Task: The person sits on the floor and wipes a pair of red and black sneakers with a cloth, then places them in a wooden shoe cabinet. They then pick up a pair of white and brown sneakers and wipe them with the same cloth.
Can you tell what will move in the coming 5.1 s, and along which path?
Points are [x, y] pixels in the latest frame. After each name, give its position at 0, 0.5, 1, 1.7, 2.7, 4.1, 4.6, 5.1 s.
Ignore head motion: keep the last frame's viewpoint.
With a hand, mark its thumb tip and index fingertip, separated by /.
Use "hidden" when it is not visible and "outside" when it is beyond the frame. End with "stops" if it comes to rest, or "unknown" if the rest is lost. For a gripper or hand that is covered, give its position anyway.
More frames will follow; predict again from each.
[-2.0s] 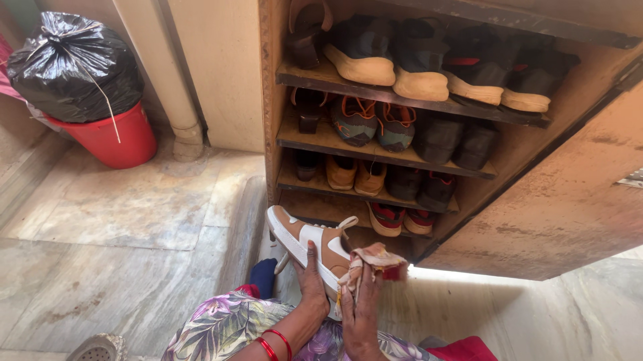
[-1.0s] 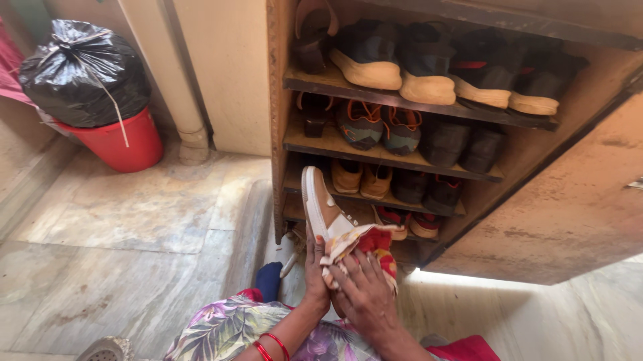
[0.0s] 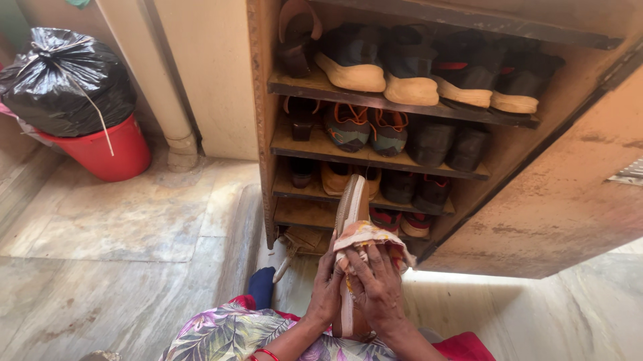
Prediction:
white and brown sneaker: [351, 241] [388, 284] [358, 261] [337, 240] [338, 239] [368, 268] [355, 254] [349, 251]
red, yellow and white cloth: [371, 246] [431, 228] [385, 243] [375, 254] [351, 307] hidden hidden [346, 336]
left hand: [343, 261]/[335, 235] [372, 288]/[372, 255] [332, 257]/[351, 249] [306, 243]/[339, 237] [311, 233]/[333, 232] [341, 257]/[359, 256] [335, 247]/[342, 236] [332, 244]/[337, 232]
right hand: [348, 272]/[349, 247] [428, 233]/[432, 217] [385, 247]/[382, 235] [374, 264]/[367, 246] [355, 299]/[343, 288] [357, 297]/[358, 281] [353, 314]/[351, 299] [360, 317]/[352, 316]

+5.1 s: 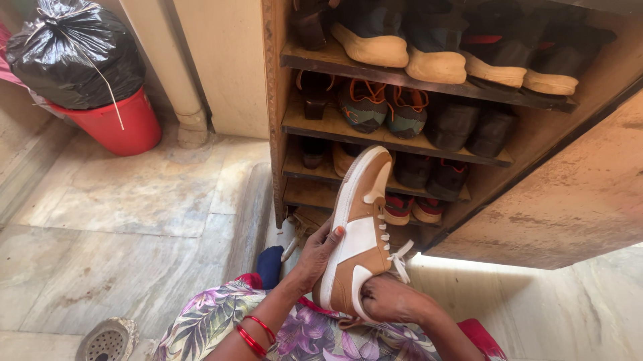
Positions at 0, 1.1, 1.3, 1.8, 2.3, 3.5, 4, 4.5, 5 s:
white and brown sneaker: [359, 236] [326, 217] [329, 223] [338, 228] [333, 228] [316, 223] [320, 228] [325, 231] [341, 232]
red, yellow and white cloth: [354, 321] [373, 257] [379, 267] [373, 279] [380, 285] [351, 264] [372, 258] [370, 269] [383, 258]
left hand: [341, 229]/[347, 215] [301, 209]/[320, 200] [303, 209]/[332, 205] [314, 216]/[341, 217] [308, 215]/[334, 215] [285, 226]/[324, 215] [290, 223]/[330, 219] [295, 226]/[339, 224] [312, 225]/[354, 227]
right hand: [368, 303]/[360, 301] [375, 285]/[368, 270] [383, 280]/[380, 251] [362, 283]/[371, 262] [376, 285]/[366, 259] [343, 301]/[348, 274] [364, 279]/[371, 259] [354, 299]/[360, 274] [382, 283]/[384, 259]

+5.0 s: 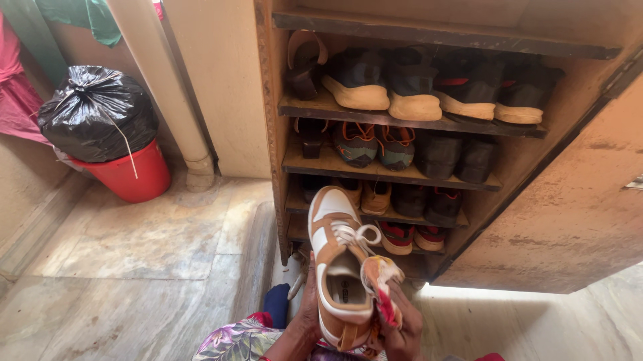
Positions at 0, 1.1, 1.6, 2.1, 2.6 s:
white and brown sneaker: [340, 263] [388, 301] [378, 303] [384, 307] [381, 289]
red, yellow and white cloth: [382, 286] [435, 250] [413, 243] [409, 258] [450, 286]
left hand: [312, 257]/[353, 257] [363, 286]/[386, 297] [369, 290]/[372, 278] [374, 295]/[380, 287] [365, 279]/[370, 270]
right hand: [383, 311]/[383, 287] [427, 260]/[434, 233] [390, 270]/[386, 257] [380, 295]/[375, 280] [471, 245]/[457, 242]

